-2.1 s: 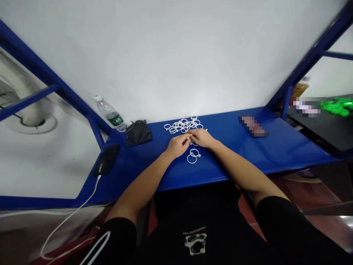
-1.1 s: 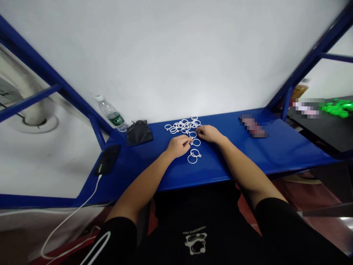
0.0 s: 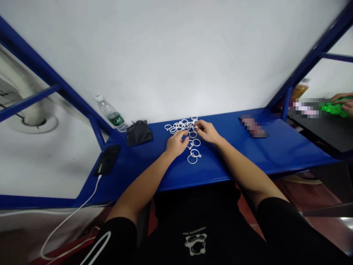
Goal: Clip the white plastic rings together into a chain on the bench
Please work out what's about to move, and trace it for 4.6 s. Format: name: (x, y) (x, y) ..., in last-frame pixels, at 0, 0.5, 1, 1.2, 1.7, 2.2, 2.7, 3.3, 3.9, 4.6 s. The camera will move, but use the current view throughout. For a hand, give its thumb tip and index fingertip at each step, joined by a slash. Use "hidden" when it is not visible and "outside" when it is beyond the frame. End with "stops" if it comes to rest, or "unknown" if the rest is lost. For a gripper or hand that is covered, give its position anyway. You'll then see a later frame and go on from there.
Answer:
white plastic ring: (192, 135) (192, 135) (192, 135) (192, 135) (192, 135) (192, 135) (192, 135) (187, 137) (190, 143) (190, 143)
white plastic ring: (194, 127) (189, 132) (200, 128) (199, 128) (197, 129) (195, 129) (193, 126) (188, 132) (182, 132) (186, 134)
left hand: (186, 138)/(188, 132) (187, 137)/(189, 131) (185, 135)/(188, 133) (186, 138)/(190, 137) (185, 141)/(190, 144) (187, 144)/(193, 143) (191, 140)/(191, 139) (183, 131)/(185, 129) (178, 128)/(178, 129) (180, 136)/(186, 137)
right hand: (197, 129)/(193, 126) (191, 134)/(189, 134) (205, 126)/(206, 124) (202, 131)/(202, 129) (197, 133)/(197, 129) (197, 133)/(192, 128) (196, 129)/(194, 130) (187, 140)/(188, 141) (189, 136)/(184, 135) (195, 132)/(190, 132)

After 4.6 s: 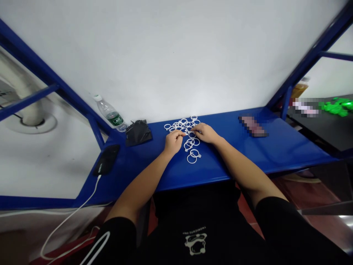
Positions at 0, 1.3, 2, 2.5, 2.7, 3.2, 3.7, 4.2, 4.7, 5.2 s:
white plastic ring: (186, 134) (187, 142) (187, 142) (187, 142) (187, 142) (187, 142) (187, 142) (187, 142) (187, 142) hidden
white plastic ring: hidden (184, 131) (183, 133) (182, 134) (183, 134) (181, 138) (182, 135) (183, 132) (183, 135) (189, 137)
left hand: (179, 135)/(185, 136) (181, 129)/(183, 126) (182, 133)/(182, 128) (181, 133)/(180, 132) stops
right hand: (195, 132)/(189, 131) (188, 134)/(186, 136) (191, 135)/(188, 131) (196, 135)/(193, 130) (194, 135)/(194, 131) (198, 131)/(195, 131) (198, 128)/(194, 127) (198, 129)/(194, 128) (196, 130)/(194, 134) (193, 135)/(189, 135)

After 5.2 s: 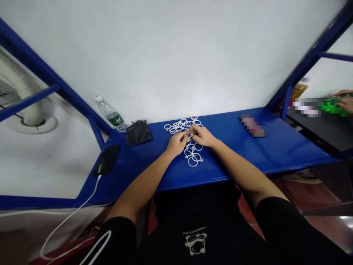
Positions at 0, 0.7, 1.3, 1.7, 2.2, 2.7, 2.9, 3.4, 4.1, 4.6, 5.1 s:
white plastic ring: (189, 138) (193, 143) (193, 144) (193, 144) (193, 144) (193, 144) (193, 144) (193, 144) hidden hidden hidden
white plastic ring: hidden (197, 123) (197, 123) (197, 123) (197, 123) (197, 123) (197, 123) (197, 123) (197, 123) (196, 124) (193, 132)
left hand: (187, 137)/(189, 135) (192, 146)/(195, 145) (187, 138)/(190, 136) (188, 141)/(190, 137) (187, 140)/(188, 137) (186, 139)/(188, 136) (186, 139)/(189, 137) (184, 139)/(189, 139) (182, 136)/(187, 132) (188, 138)/(191, 133) (182, 138)/(186, 136)
right hand: (193, 136)/(189, 135) (198, 130)/(197, 126) (195, 136)/(189, 132) (191, 138)/(189, 138) (195, 134)/(188, 129) (194, 134)/(191, 135) (194, 135)/(191, 136) (195, 134)/(193, 138) (194, 138)/(190, 139) (197, 131)/(192, 126) (194, 135)/(190, 130)

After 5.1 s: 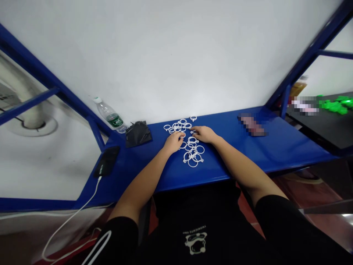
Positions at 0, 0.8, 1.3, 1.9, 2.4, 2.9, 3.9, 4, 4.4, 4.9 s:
white plastic ring: (193, 132) (184, 135) (184, 137) (184, 133) (185, 137) hidden hidden hidden hidden hidden
right hand: (193, 134)/(190, 130) (192, 130)/(190, 128) (193, 129)/(191, 129) (195, 130)/(190, 130) (197, 129)/(192, 133) (196, 131)/(190, 126) (195, 131)/(188, 127) (194, 132)/(189, 128) (193, 130)/(192, 130) (194, 127)/(190, 126)

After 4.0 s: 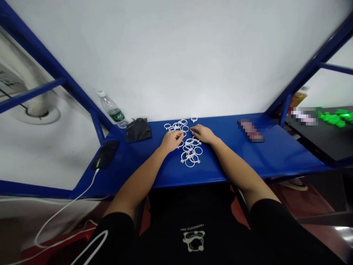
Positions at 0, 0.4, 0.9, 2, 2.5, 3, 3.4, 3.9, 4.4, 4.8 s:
white plastic ring: (194, 119) (194, 119) (194, 119) (194, 119) (194, 119) (194, 119) (198, 125) stops
right hand: (193, 133)/(189, 129) (193, 131)/(191, 131) (194, 128)/(190, 127) (196, 128)/(193, 132) (193, 134)/(188, 137) (198, 124)/(191, 119) (198, 126)/(195, 124) (204, 120)/(201, 117) (203, 125)/(200, 125) (202, 125)/(198, 124)

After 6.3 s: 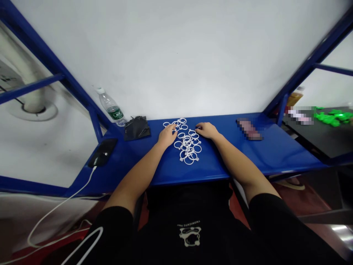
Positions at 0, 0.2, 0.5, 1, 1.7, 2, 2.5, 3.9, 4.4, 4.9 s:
white plastic ring: hidden hidden (198, 125) (199, 123) (196, 122) (197, 123) (189, 129) (188, 135) (184, 135) (184, 135)
left hand: (175, 132)/(177, 126) (175, 132)/(177, 127) (176, 130)/(176, 130) (179, 127)/(177, 133) (174, 129)/(178, 125) (176, 130)/(179, 129) (182, 134)/(184, 130) (183, 138)/(187, 137) (176, 131)/(176, 127) (178, 133)/(178, 130)
right hand: (196, 130)/(195, 127) (198, 128)/(196, 128) (198, 128)/(195, 127) (198, 128)/(194, 129) (199, 127)/(194, 125) (197, 128)/(193, 124) (189, 131)/(185, 128) (193, 133)/(188, 132) (195, 127)/(191, 126) (194, 130)/(191, 130)

